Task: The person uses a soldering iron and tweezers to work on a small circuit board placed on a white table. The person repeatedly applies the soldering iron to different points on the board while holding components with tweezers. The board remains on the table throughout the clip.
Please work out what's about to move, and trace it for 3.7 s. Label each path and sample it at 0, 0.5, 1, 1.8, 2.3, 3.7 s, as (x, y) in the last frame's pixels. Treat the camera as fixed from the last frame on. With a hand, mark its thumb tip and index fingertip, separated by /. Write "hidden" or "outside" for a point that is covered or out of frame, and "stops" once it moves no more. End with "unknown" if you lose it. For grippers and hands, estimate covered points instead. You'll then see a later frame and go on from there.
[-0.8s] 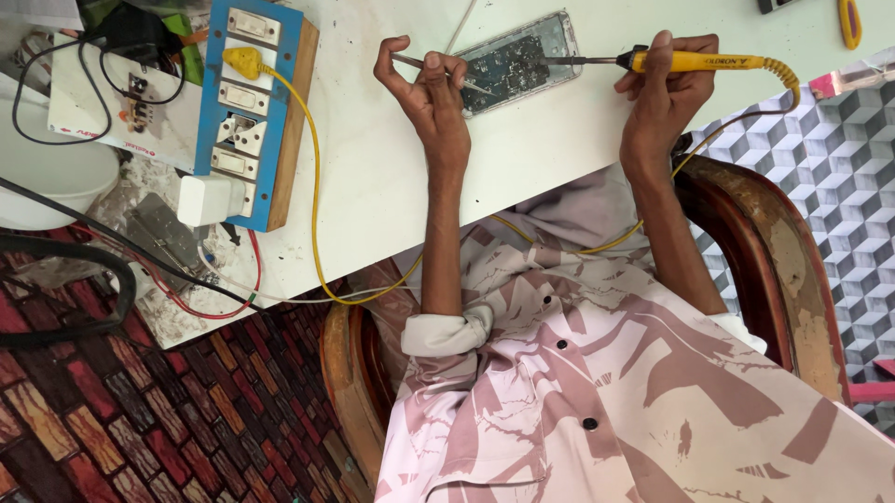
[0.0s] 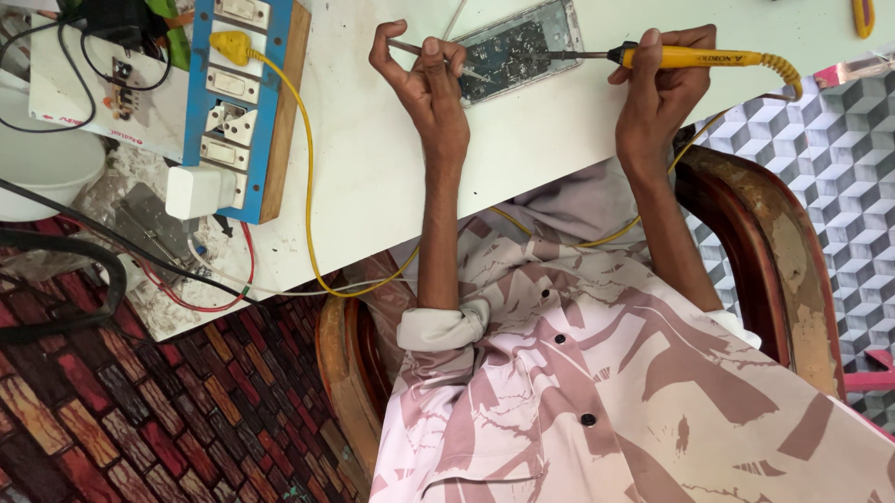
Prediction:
right hand: (653, 36)/(652, 54) (650, 43)/(656, 55) (644, 39)/(651, 53) (678, 27)/(673, 40) (664, 32)/(666, 44) (659, 23)/(661, 40)

